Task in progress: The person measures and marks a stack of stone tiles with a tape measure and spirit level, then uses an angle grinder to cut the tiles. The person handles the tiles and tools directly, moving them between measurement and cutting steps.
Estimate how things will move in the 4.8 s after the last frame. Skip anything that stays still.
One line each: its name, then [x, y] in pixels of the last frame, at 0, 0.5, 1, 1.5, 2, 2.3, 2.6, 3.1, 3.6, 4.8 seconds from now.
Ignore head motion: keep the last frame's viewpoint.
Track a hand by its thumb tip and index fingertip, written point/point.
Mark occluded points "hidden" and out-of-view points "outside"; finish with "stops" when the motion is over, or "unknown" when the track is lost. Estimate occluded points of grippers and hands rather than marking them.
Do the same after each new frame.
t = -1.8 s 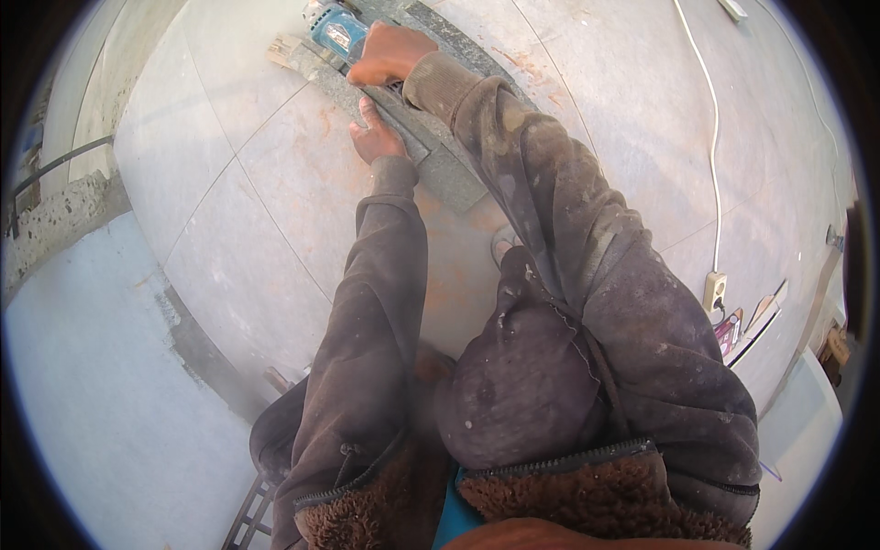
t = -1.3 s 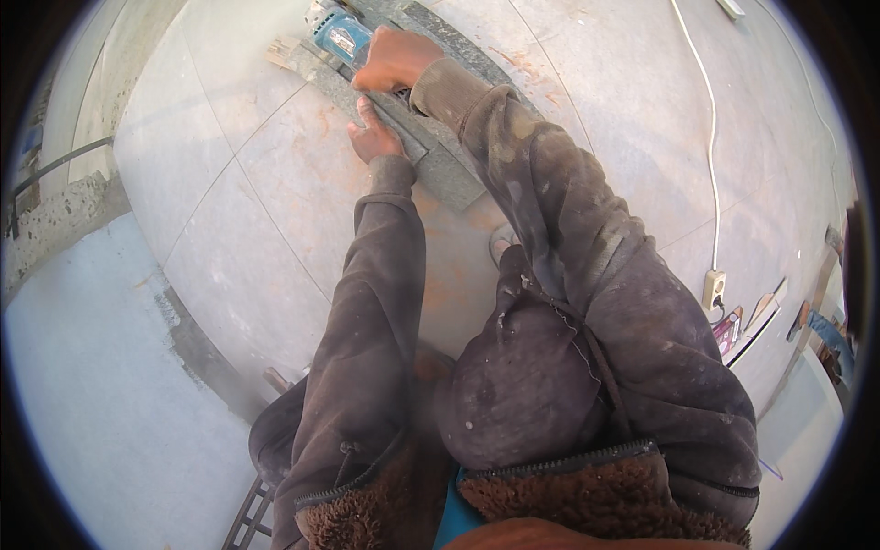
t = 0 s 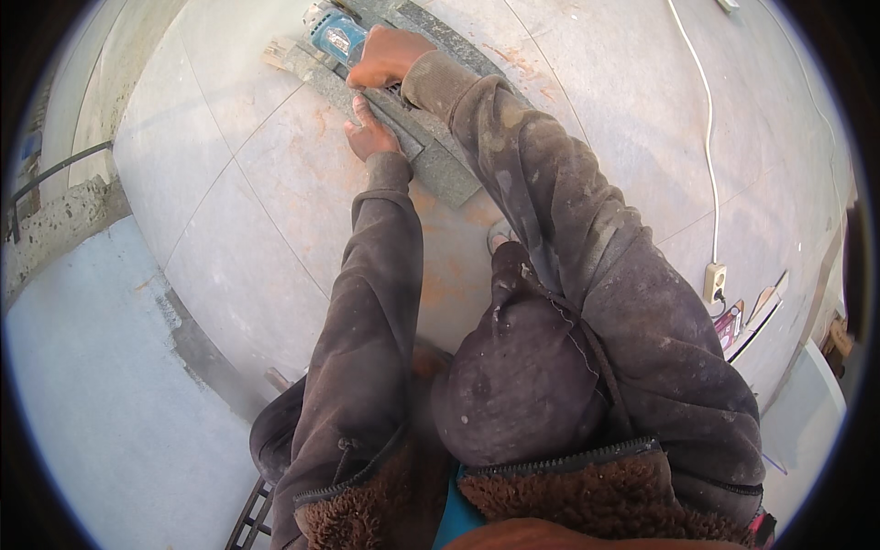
blue angle grinder: [344, 40] [352, 46] [352, 46] [350, 44] [360, 51] [360, 51] [357, 50] [359, 49] [364, 54] [370, 60]
right hand: [360, 82]/[382, 64] [370, 92]/[393, 57] [368, 92]/[392, 56] [370, 87]/[391, 66] [379, 98]/[399, 67] [380, 97]/[402, 67] [377, 95]/[398, 65] [378, 96]/[399, 64] [385, 100]/[407, 66] [390, 105]/[414, 73]

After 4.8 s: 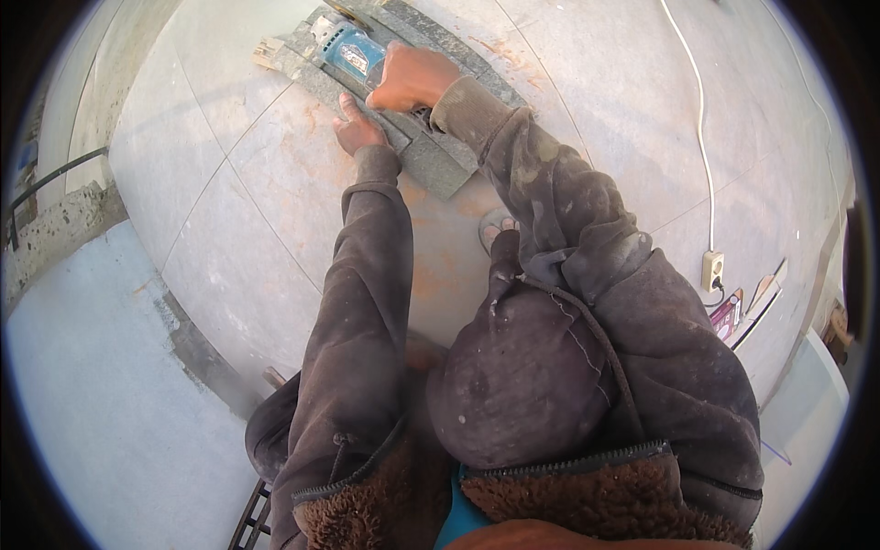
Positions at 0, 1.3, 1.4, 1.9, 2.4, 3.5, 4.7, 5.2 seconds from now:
blue angle grinder: [357, 56] [363, 61] [361, 60] [359, 56] [367, 63] [366, 61] [373, 66] [382, 74]
right hand: [378, 99]/[402, 67] [388, 103]/[406, 72] [390, 103]/[408, 72] [383, 100]/[400, 77] [395, 106]/[412, 76] [396, 105]/[412, 74] [404, 110]/[418, 81] [417, 118]/[426, 88]

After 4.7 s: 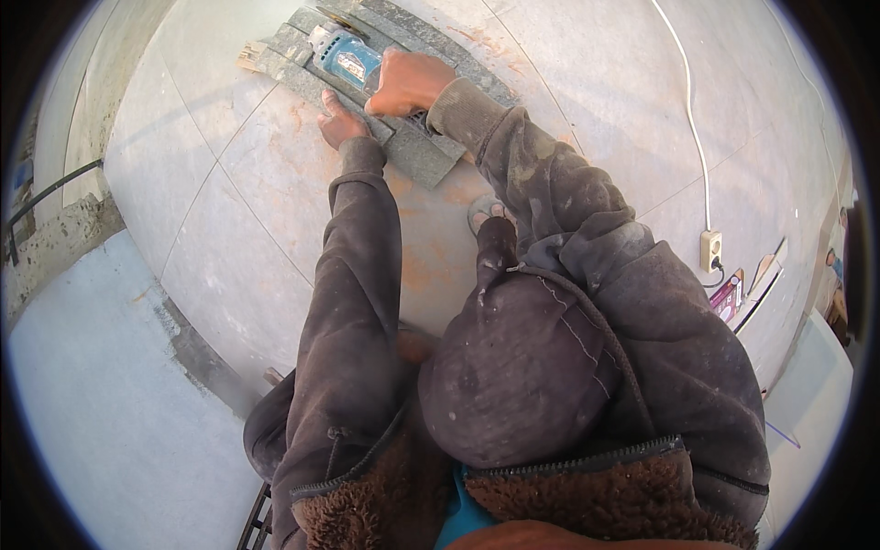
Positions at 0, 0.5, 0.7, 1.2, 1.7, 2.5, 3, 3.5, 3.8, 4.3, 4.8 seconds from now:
blue angle grinder: [352, 62] [361, 69] [361, 71] [358, 68] [361, 70] [363, 73] [367, 75] [375, 80] [373, 77] [378, 81] [389, 90]
right hand: [385, 102]/[398, 74] [398, 109]/[406, 80] [399, 111]/[410, 80] [394, 108]/[404, 78] [396, 111]/[409, 79] [396, 116]/[409, 84] [402, 118]/[414, 87] [410, 127]/[420, 92] [406, 123]/[417, 90] [409, 126]/[422, 95] [426, 134]/[435, 105]

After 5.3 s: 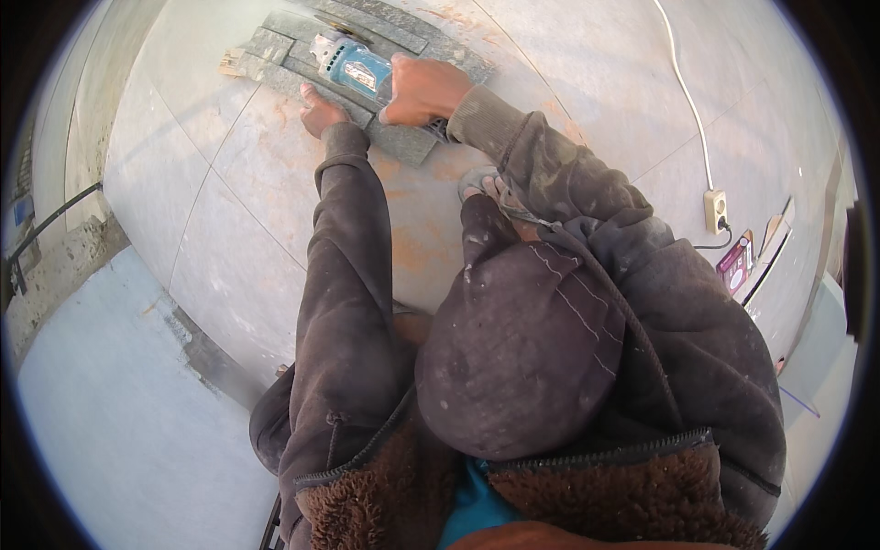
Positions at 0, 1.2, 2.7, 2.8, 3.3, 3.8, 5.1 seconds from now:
blue angle grinder: [360, 71] [379, 80] [383, 86] [385, 83] [389, 85] [378, 79] [405, 95]
right hand: [397, 113]/[407, 81] [416, 124]/[427, 92] [422, 129]/[432, 98] [424, 127]/[432, 96] [429, 131]/[437, 101] [418, 124]/[426, 92] [444, 144]/[454, 109]

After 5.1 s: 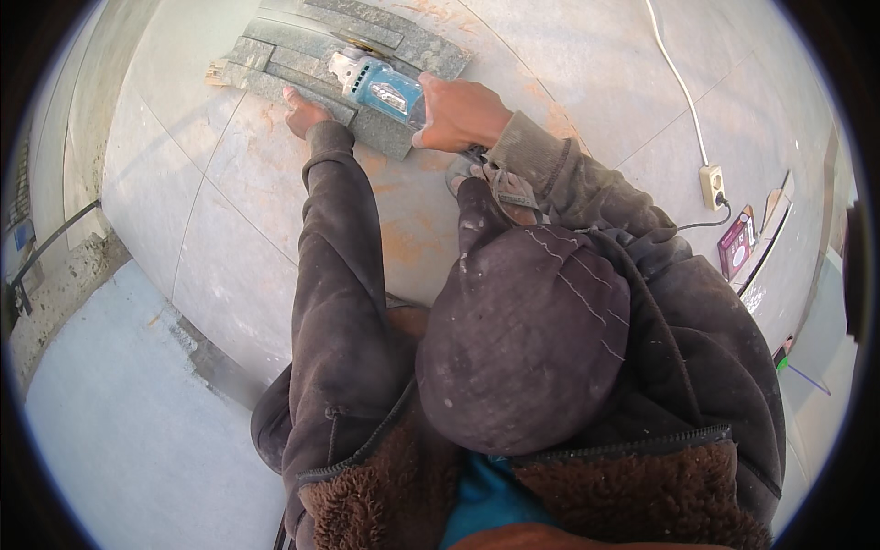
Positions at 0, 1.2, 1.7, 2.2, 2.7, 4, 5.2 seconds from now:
blue angle grinder: [385, 91] [369, 82] [384, 90] [397, 97] [406, 101] [385, 90] [412, 102]
right hand: [427, 135]/[435, 100] [408, 123]/[415, 90] [425, 132]/[433, 98] [437, 143]/[446, 106] [449, 150]/[456, 111] [425, 134]/[434, 100] [453, 152]/[459, 110]

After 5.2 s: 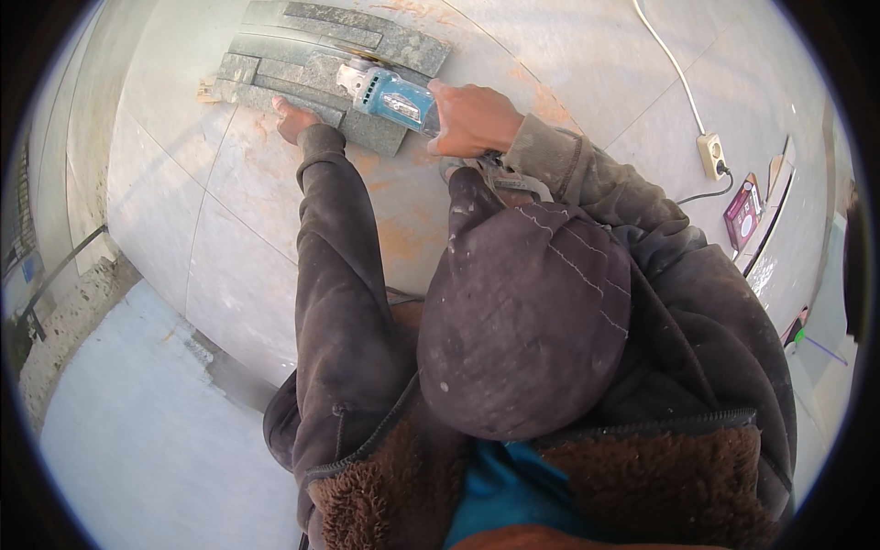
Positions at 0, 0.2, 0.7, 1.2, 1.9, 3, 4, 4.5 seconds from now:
blue angle grinder: [396, 99] [397, 104] [522, 37] [529, 61] [394, 105] [393, 100] [401, 106] [406, 113]
left hand: [273, 97]/[298, 114] [273, 100]/[295, 117] [293, 83]/[303, 107] [290, 87]/[296, 112] [277, 92]/[292, 118] [275, 94]/[296, 116] [271, 93]/[292, 116] [265, 94]/[287, 115]
right hand: [441, 144]/[444, 102] [442, 148]/[447, 111] [520, 111]/[528, 51] [529, 127]/[535, 77] [433, 147]/[430, 96] [433, 141]/[434, 101] [439, 148]/[434, 97] [442, 156]/[436, 100]

